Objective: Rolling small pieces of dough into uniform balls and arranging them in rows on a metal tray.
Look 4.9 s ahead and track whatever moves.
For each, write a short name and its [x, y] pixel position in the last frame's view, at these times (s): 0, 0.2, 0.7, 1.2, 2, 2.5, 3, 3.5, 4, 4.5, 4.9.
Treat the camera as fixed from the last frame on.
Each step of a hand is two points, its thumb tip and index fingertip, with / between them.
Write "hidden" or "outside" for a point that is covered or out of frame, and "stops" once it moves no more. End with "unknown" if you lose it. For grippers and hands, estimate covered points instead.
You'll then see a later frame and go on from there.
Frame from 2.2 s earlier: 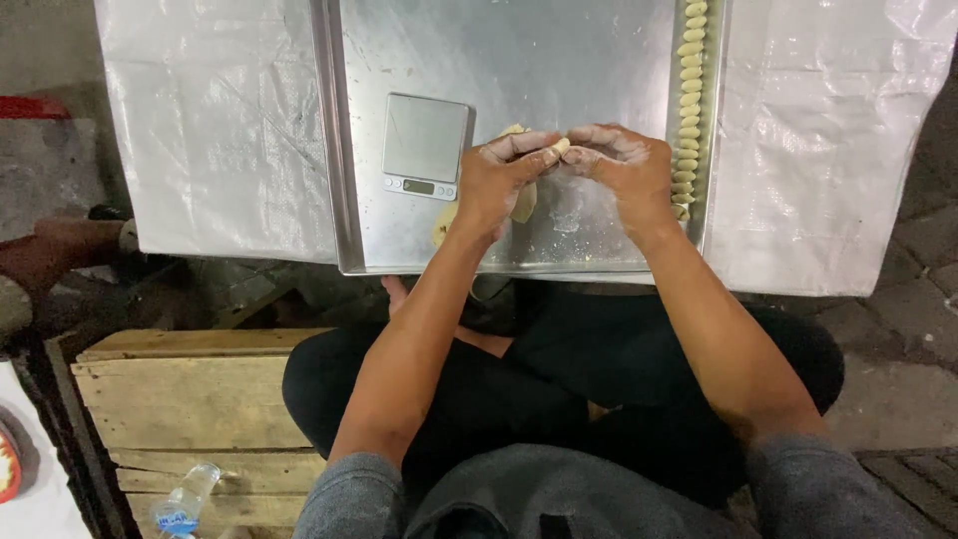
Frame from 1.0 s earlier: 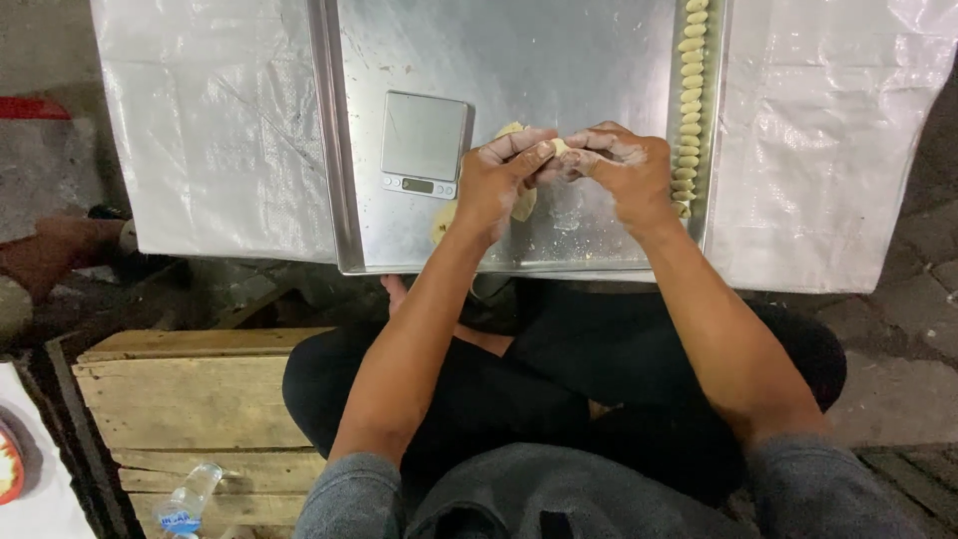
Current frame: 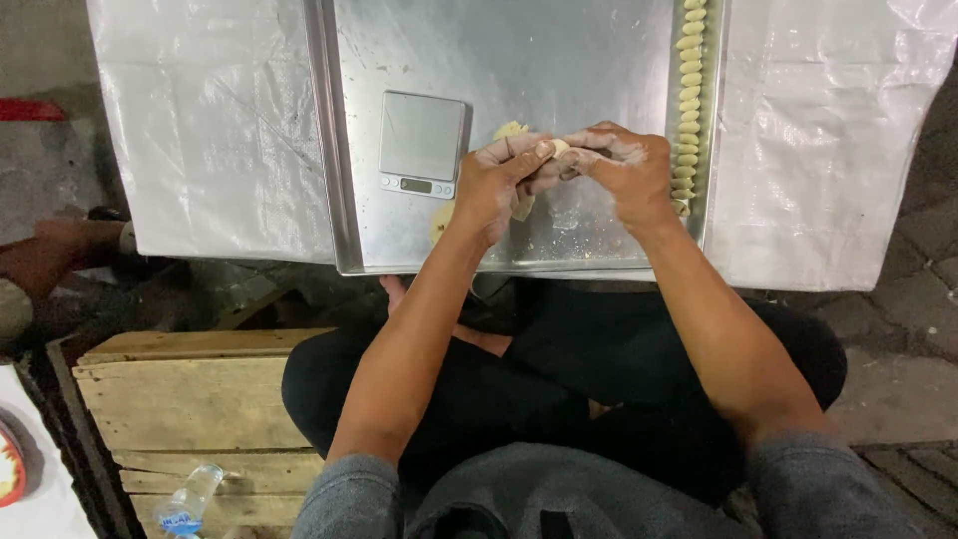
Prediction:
left hand: [545, 149]/[547, 142] [544, 141]/[551, 147] [556, 160]/[568, 155] [562, 144]/[574, 212] [472, 149]/[493, 138] [627, 250]/[635, 161] [528, 161]/[579, 140] [496, 208]/[530, 71] [503, 127]/[556, 68] [500, 112]/[537, 108] [481, 57]/[533, 61]
right hand: [564, 157]/[570, 142] [560, 158]/[570, 141] [574, 142]/[580, 106] [590, 163]/[586, 119] [677, 203]/[677, 191] [791, 298]/[779, 223] [532, 235]/[596, 110] [441, 295]/[474, 133] [469, 210]/[508, 65] [436, 152]/[464, 23] [439, 207]/[465, 31]

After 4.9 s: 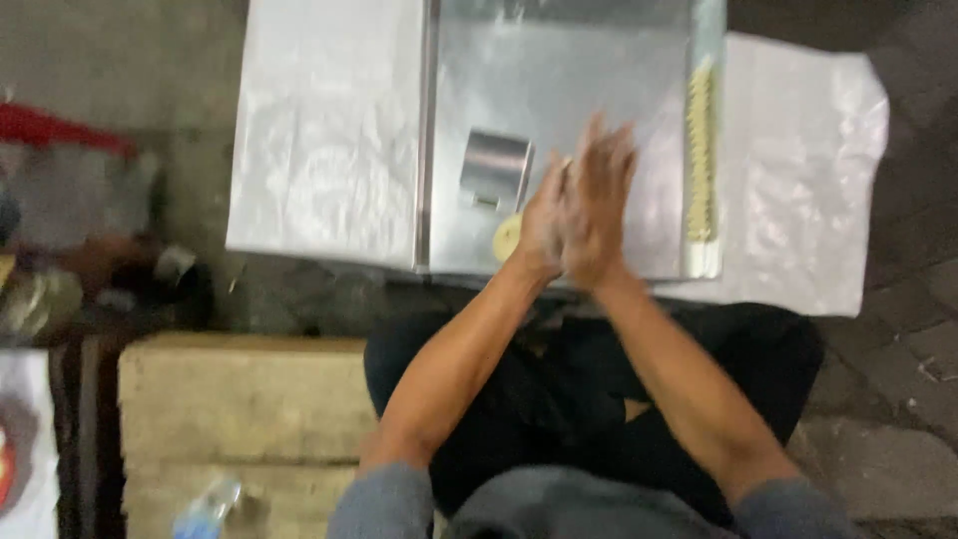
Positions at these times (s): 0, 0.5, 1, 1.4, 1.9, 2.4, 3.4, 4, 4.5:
small dough piece: hidden hidden hidden hidden hidden [660, 207] [710, 243] [706, 234] [697, 232]
left hand: [554, 153]/[583, 159] [582, 167]/[595, 177] [558, 236]/[551, 129] [572, 199]/[580, 176] [542, 170]/[594, 164] [557, 169]/[582, 164] [595, 178]/[609, 182] [597, 196]/[591, 181] [540, 170]/[524, 144]
right hand: [553, 217]/[576, 127] [574, 199]/[598, 109] [586, 196]/[600, 111] [582, 191]/[588, 122] [612, 181]/[617, 136] [656, 221]/[661, 204] [706, 242]/[706, 232] [704, 241]/[710, 230] [581, 238]/[597, 198]

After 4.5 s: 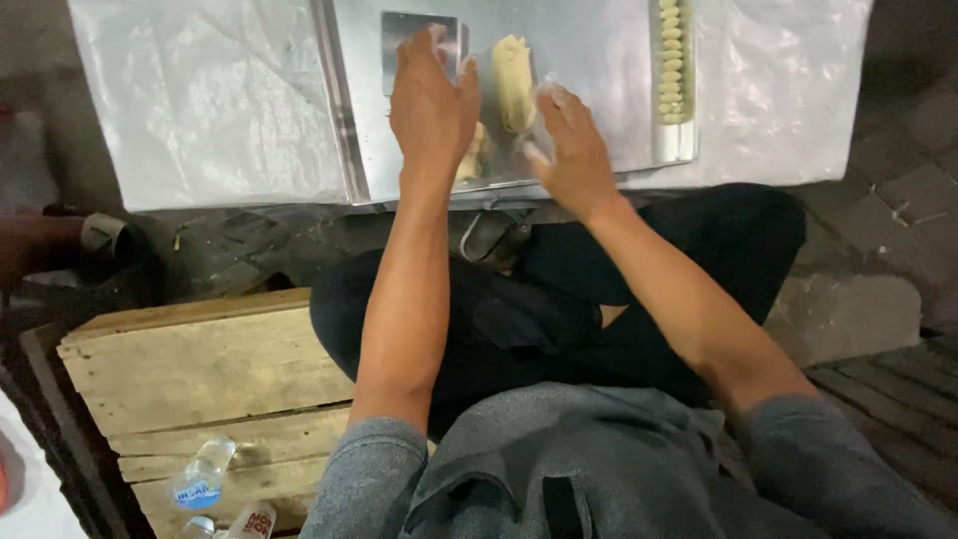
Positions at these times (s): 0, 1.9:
left hand: [467, 64]/[440, 30] [569, 228]/[566, 190]

